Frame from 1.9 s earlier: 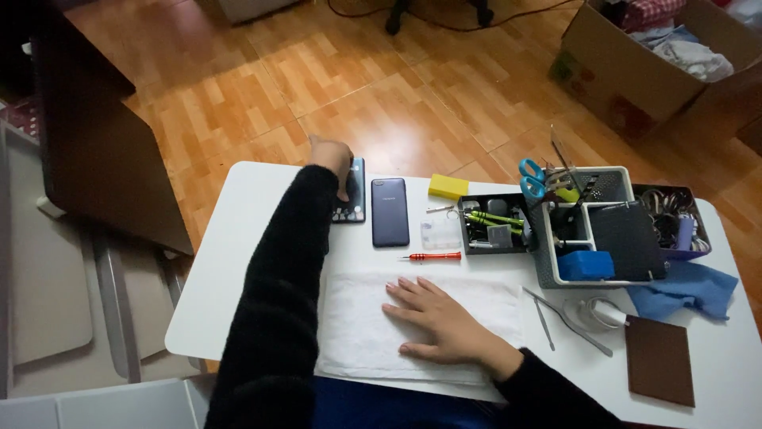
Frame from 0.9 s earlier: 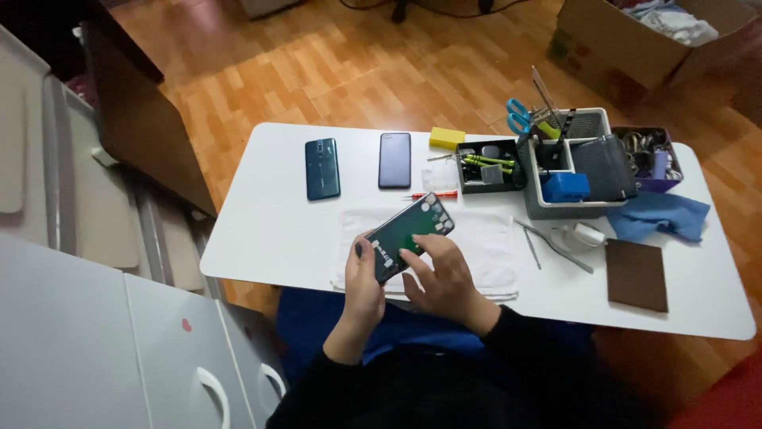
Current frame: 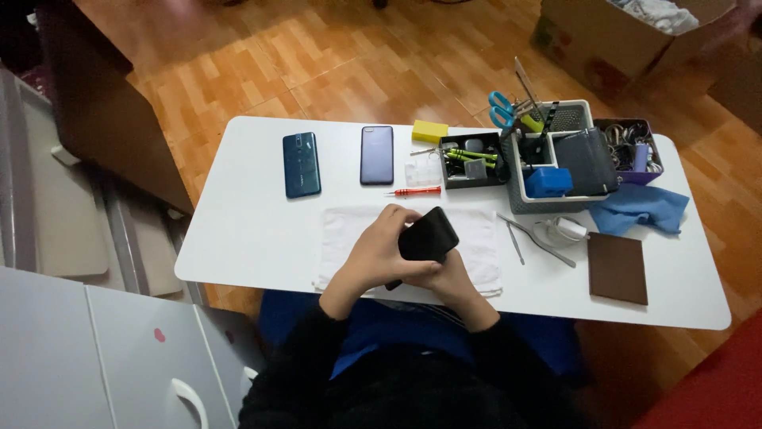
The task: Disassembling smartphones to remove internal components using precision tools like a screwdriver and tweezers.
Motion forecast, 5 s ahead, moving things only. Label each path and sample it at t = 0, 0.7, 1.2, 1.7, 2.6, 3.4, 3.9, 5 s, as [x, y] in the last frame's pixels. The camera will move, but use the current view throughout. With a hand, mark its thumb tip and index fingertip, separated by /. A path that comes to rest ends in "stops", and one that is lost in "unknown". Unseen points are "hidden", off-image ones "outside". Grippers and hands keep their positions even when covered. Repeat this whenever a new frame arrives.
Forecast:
black smartphone with lit screen: [424, 241] [385, 233] [384, 244] [384, 209] [379, 187] [373, 180] [365, 179] [365, 187]
thin metal pry tool: [516, 243] [516, 243] [516, 243] [513, 244] [510, 246] [383, 218] [377, 216] [385, 222]
left hand: [438, 270]/[420, 219] [369, 224]/[378, 210] [358, 228]/[394, 223] [351, 193]/[394, 182] [346, 174]/[382, 157] [336, 165]/[377, 147] [324, 163]/[374, 142] [328, 174]/[369, 155]
right hand: [403, 266]/[419, 217] [449, 251]/[451, 227] [384, 274]/[391, 259] [505, 238]/[530, 235] [517, 261]/[520, 259] [399, 221]/[386, 204] [391, 215]/[382, 204] [393, 220]/[389, 213]

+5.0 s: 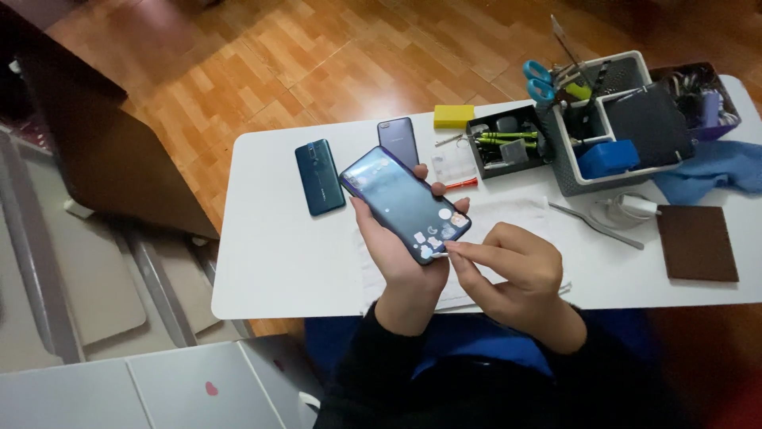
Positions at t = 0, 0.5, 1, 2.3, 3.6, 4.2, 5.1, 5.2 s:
black smartphone with lit screen: [405, 205] [419, 215] [440, 237] [472, 243] [460, 249] [459, 247] [425, 250] [390, 249]
thin metal pry tool: [443, 254] [453, 260] hidden [510, 232] stops
left hand: [361, 198]/[404, 167] [379, 205]/[422, 180] [421, 245]/[436, 212] [482, 267]/[470, 218] [514, 264]/[490, 214] [507, 263]/[487, 214] [456, 269]/[433, 209] [366, 258]/[372, 212]
right hand: [452, 249]/[447, 244] [456, 259]/[452, 259] [466, 272]/[470, 214] [503, 231]/[509, 232] [505, 228]/[513, 228] [503, 230]/[510, 229] [507, 236]/[501, 230] [507, 235]/[500, 227]

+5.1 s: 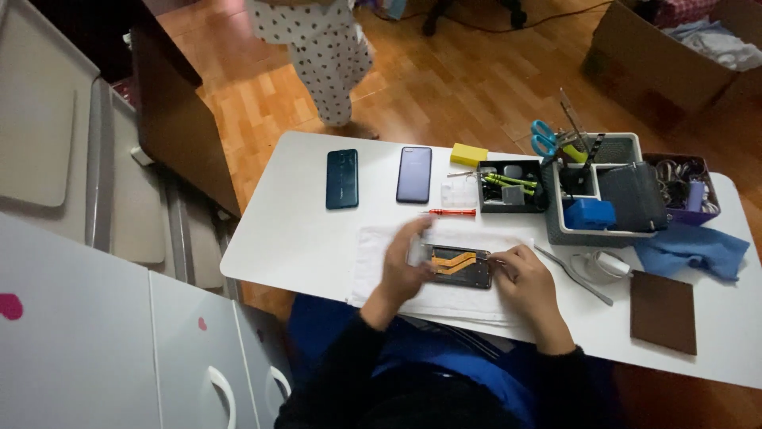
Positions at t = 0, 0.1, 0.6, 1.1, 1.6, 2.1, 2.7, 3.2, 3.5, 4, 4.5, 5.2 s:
black smartphone with lit screen: [417, 248] [388, 244] [341, 255] [340, 253] [340, 253] [341, 250] [358, 253] [376, 269] stops
phone chassis with orange flex cables: [454, 266] [454, 266] [454, 266] [453, 264] [450, 266] [450, 267] [450, 267] [443, 266] [445, 271] [413, 274] stops
teal smartphone: [342, 179] [342, 179] [342, 179] [342, 179] [342, 179] [342, 179] [342, 179] [342, 179] [342, 179] [342, 179] [340, 178] [356, 185]
purple-blue smartphone: [414, 174] [414, 174] [414, 174] [414, 174] [414, 174] [414, 174] [414, 174] [414, 174] [414, 174] [414, 174] [412, 172] [388, 175]
left hand: [438, 268]/[432, 217] [366, 242]/[381, 211] [316, 235]/[297, 221] [441, 286]/[429, 239] [438, 288]/[427, 253] [379, 270]/[355, 239] [320, 242]/[325, 242] [381, 232]/[369, 213] [372, 249]/[363, 227] [364, 243]/[362, 229] [364, 209]/[356, 198] [372, 216]/[372, 217]
right hand: [495, 267]/[491, 260] [495, 266]/[490, 256] [508, 256]/[501, 249] [503, 255]/[500, 249] [494, 258]/[501, 258] [496, 259]/[502, 259] [500, 256]/[507, 252] [446, 287]/[443, 240] [429, 288]/[448, 253] [418, 265]/[428, 242] [387, 197]/[395, 193] [392, 205]/[382, 191]

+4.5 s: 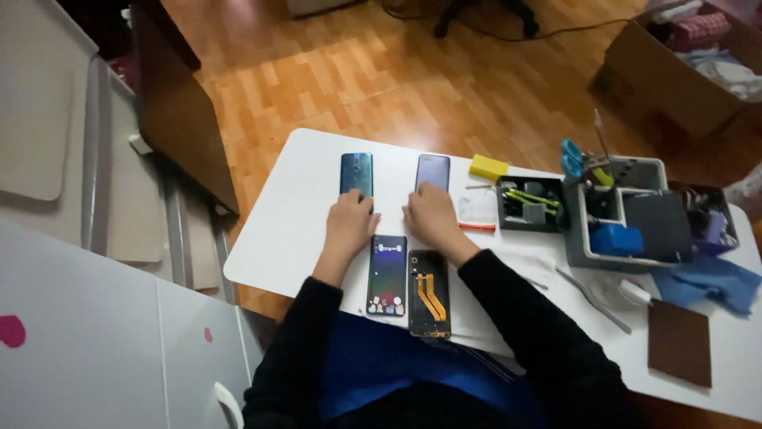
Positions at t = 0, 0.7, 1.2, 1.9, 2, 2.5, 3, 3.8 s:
black smartphone with lit screen: [387, 275] [387, 275] [387, 275] [387, 275] [387, 275] [388, 272] [389, 272] [370, 262]
phone chassis with orange flex cables: [429, 293] [429, 293] [429, 293] [429, 293] [429, 293] [428, 290] [435, 284] [452, 274]
teal smartphone: [356, 182] [374, 192] stops
purple-blue smartphone: [432, 181] [407, 183] stops
left hand: [378, 216]/[371, 204] [389, 225]/[388, 226] [387, 209]/[387, 199] [395, 220]/[390, 210] [397, 221]/[388, 212] [402, 311]/[391, 254] [399, 315]/[405, 293] [372, 290]/[363, 250]
right hand: [405, 206]/[413, 202] [409, 214]/[399, 199] [414, 217]/[408, 213] [414, 212]/[405, 207] [415, 214]/[405, 210] [413, 304]/[421, 252] [441, 328]/[430, 304] [463, 312]/[481, 271]

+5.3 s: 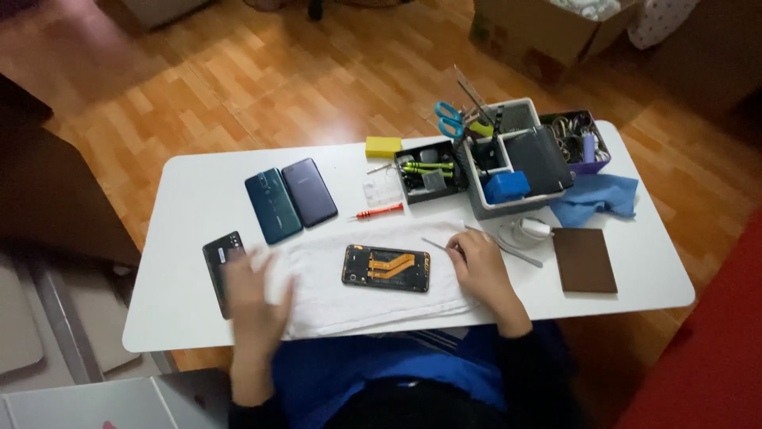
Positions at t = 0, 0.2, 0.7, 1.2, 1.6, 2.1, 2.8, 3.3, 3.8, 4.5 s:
phone chassis with orange flex cables: [386, 268] [389, 269] [402, 256] [400, 258] [400, 258] [400, 258] [407, 258] [405, 250] stops
thin metal pry tool: [441, 245] [439, 244] [457, 238] [472, 231] [460, 226] [441, 238] hidden hidden hidden hidden
red precision screwdriver: [377, 212] [377, 212] [377, 212] [377, 212] [379, 211] [396, 210] [444, 196] [443, 199] [443, 205] [454, 200]
left hand: [292, 277]/[273, 253] [376, 302]/[376, 242] [405, 276]/[400, 234] [399, 248]/[392, 234] [364, 214]/[361, 212] [381, 217]/[377, 213] [405, 292]/[409, 227] [407, 279]/[406, 230] stops
right hand: [449, 250]/[451, 251] [451, 245]/[450, 247] [476, 230]/[473, 233] [479, 237]/[480, 232] [465, 243]/[461, 231] [450, 239]/[449, 225] [422, 198]/[423, 198] [432, 189]/[428, 206] [437, 197]/[428, 219] [449, 191]/[442, 208]

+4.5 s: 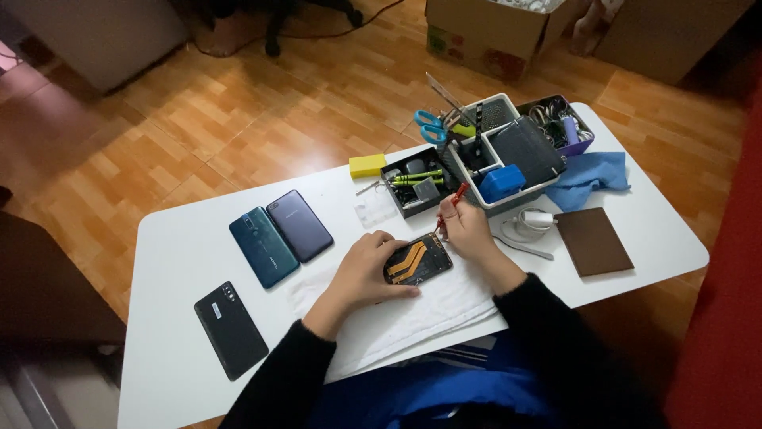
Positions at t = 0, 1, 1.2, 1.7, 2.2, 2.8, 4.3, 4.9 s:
red precision screwdriver: [450, 207] [448, 209] [441, 208] [431, 210] [430, 212] [441, 212] [441, 206] [439, 204]
left hand: [419, 294]/[405, 243] [438, 218]/[434, 184] [447, 215]/[452, 203] [435, 220]/[424, 221] [439, 226]/[442, 220] [439, 230]/[439, 225] [443, 227]/[441, 214] [438, 228]/[436, 216]
right hand: [444, 198]/[440, 217] [433, 217]/[434, 216] [434, 227]/[431, 226] [424, 219]/[428, 196] [434, 212]/[426, 196] [429, 215]/[429, 198] [436, 208]/[430, 189] [434, 210]/[429, 192]

